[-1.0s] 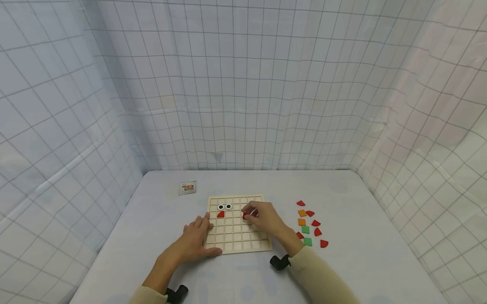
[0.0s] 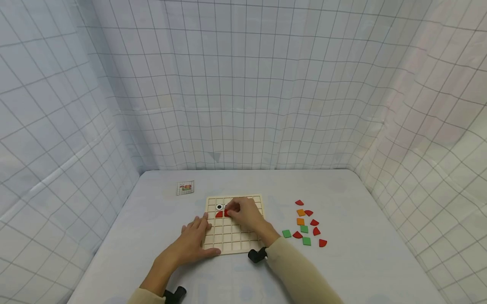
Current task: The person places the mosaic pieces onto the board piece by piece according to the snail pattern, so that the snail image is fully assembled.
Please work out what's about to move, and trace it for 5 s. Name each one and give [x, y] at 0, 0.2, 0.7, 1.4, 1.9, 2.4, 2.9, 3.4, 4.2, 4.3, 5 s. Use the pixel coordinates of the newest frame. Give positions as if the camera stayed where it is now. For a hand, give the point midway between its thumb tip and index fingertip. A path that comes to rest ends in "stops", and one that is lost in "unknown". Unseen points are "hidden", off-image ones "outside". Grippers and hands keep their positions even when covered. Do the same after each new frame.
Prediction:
right hand: [219, 210] [219, 211] [219, 214] [222, 219] [230, 229] [244, 235] [262, 234] [275, 236] stops

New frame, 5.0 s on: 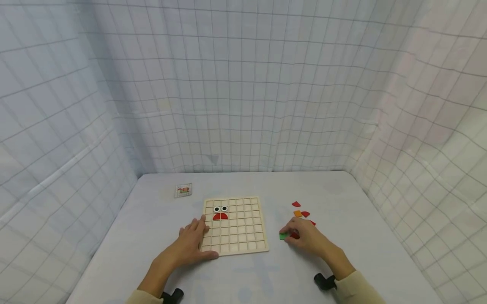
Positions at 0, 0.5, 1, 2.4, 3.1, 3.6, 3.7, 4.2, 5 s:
green square tile: [283, 236] [278, 233] [266, 229] [228, 223] [224, 223] stops
right hand: [276, 237] [271, 234] [260, 230] [221, 223] [216, 225] [215, 225] [216, 225] [218, 228] [248, 229]

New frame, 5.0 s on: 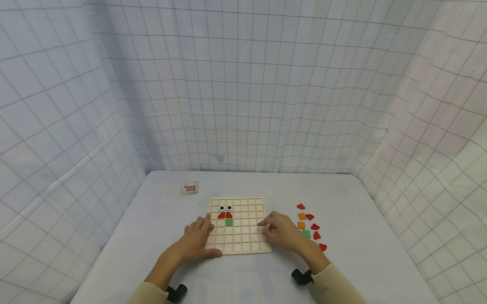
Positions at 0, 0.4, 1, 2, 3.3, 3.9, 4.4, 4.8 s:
red quarter-circle tile: [298, 239] [298, 239] [298, 239] [297, 238] [286, 234] [268, 232] [247, 232] [236, 232]
right hand: [253, 230] [277, 235] [287, 243] [287, 241] [277, 236] [259, 234] [238, 233] [227, 234]

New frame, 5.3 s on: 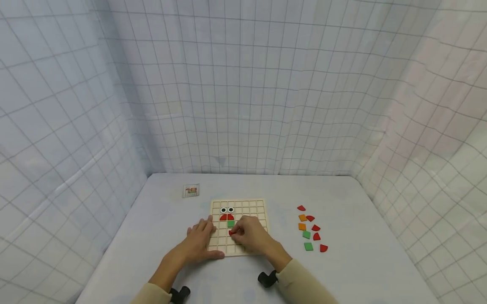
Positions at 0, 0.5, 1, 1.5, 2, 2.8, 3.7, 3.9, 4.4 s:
right hand: [224, 235] [222, 234] [222, 233] [222, 233] [230, 233] [266, 237] [300, 246] stops

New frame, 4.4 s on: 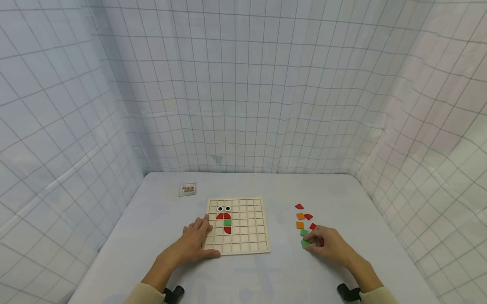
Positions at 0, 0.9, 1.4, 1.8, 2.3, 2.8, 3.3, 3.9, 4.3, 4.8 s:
green square tile: [305, 244] [304, 244] [299, 240] [292, 238] [279, 233] [264, 230] [248, 230] [240, 231] [237, 230] [235, 231]
right hand: [297, 245] [296, 244] [291, 241] [285, 239] [273, 235] [257, 233] [241, 231] [233, 231] [230, 232] [227, 231]

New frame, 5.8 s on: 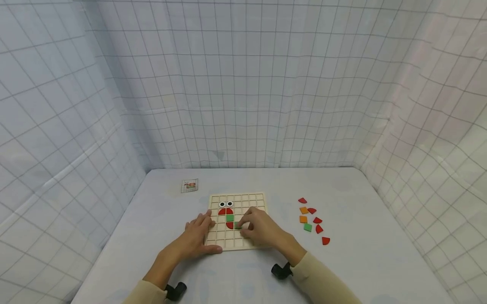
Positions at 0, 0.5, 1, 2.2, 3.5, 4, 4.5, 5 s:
green square tile: [307, 227] [307, 227] [307, 227] [307, 227] [305, 227] [298, 227] [286, 228] [271, 229]
right hand: [232, 230] [248, 227] [275, 225] [299, 228] [296, 230] [289, 229] [277, 230] [262, 231]

